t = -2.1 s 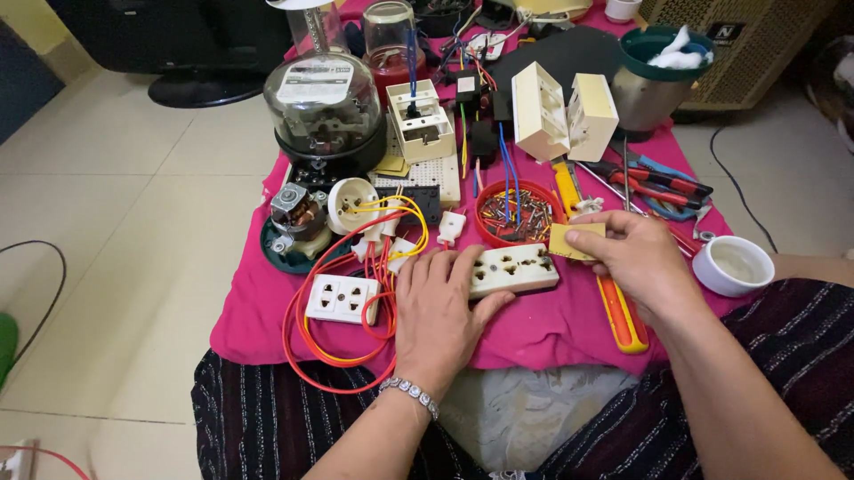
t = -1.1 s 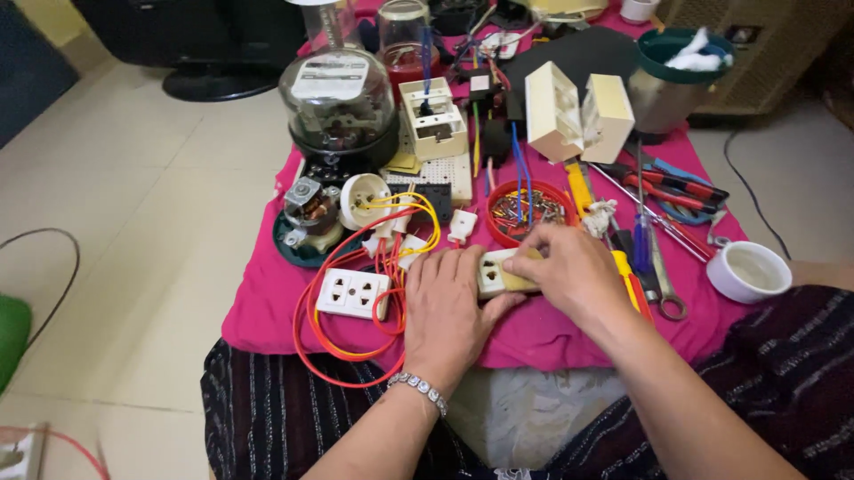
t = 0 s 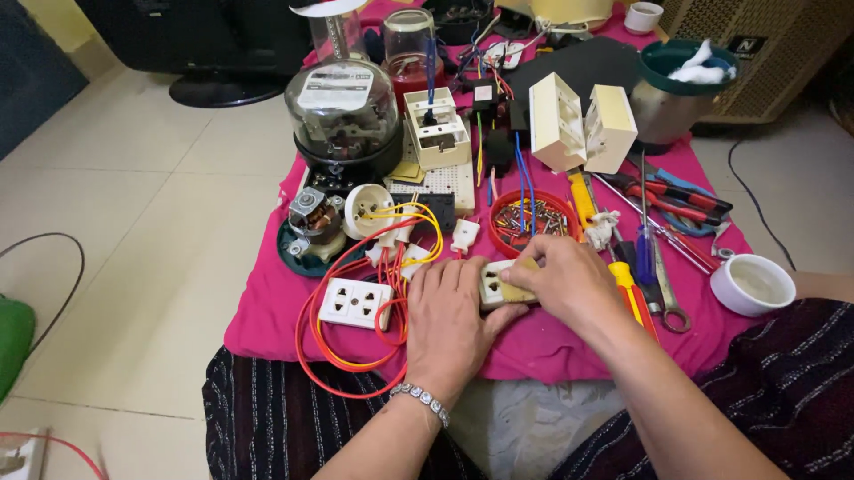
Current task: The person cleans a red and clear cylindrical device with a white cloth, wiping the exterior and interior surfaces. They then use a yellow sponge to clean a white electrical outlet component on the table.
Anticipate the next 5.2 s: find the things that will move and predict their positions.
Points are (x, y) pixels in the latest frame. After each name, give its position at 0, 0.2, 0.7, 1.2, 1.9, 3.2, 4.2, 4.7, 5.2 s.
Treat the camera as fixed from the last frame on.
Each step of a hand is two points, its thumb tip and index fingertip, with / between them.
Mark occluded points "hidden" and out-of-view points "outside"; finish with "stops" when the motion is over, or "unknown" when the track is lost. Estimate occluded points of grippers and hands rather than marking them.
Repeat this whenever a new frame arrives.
small yellow abrasive pad: (518, 280) (513, 275) (518, 281) (572, 249) (554, 254) (512, 271) (577, 254) (549, 297) (545, 293)
right hand: (513, 280)/(519, 278) (506, 270)/(514, 269) (511, 280)/(518, 278) (558, 239)/(569, 233) (550, 251)/(561, 244) (508, 263)/(518, 261) (576, 249)/(578, 227) (534, 293)/(542, 274) (532, 284)/(541, 273)

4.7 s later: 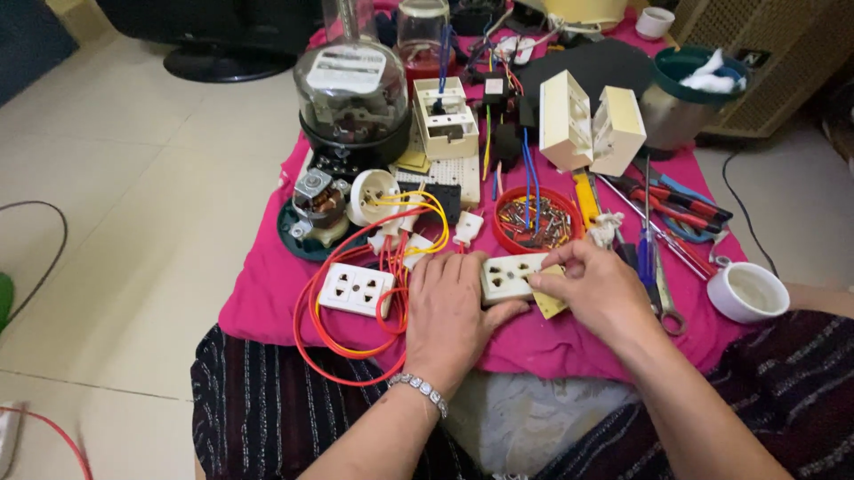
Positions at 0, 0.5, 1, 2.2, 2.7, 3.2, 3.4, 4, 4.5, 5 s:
small yellow abrasive pad: (548, 293) (545, 289) (522, 288) (514, 292) (508, 290) (491, 301) (494, 294) (499, 297) (496, 280) (495, 282)
left hand: (523, 312)/(485, 259) (525, 311)/(485, 261) (522, 311)/(483, 257) (517, 310)/(480, 243) (513, 307)/(473, 241) (502, 310)/(475, 240) (510, 317)/(477, 242) (501, 306)/(470, 234) (521, 309)/(472, 234) (521, 309)/(474, 235)
right hand: (535, 288)/(543, 271) (533, 279)/(542, 269) (508, 276)/(518, 267) (506, 271)/(510, 271) (501, 281)/(503, 271) (488, 285)/(490, 275) (485, 278)/(488, 269) (490, 283)/(496, 274) (490, 263)/(495, 257) (489, 263)/(494, 257)

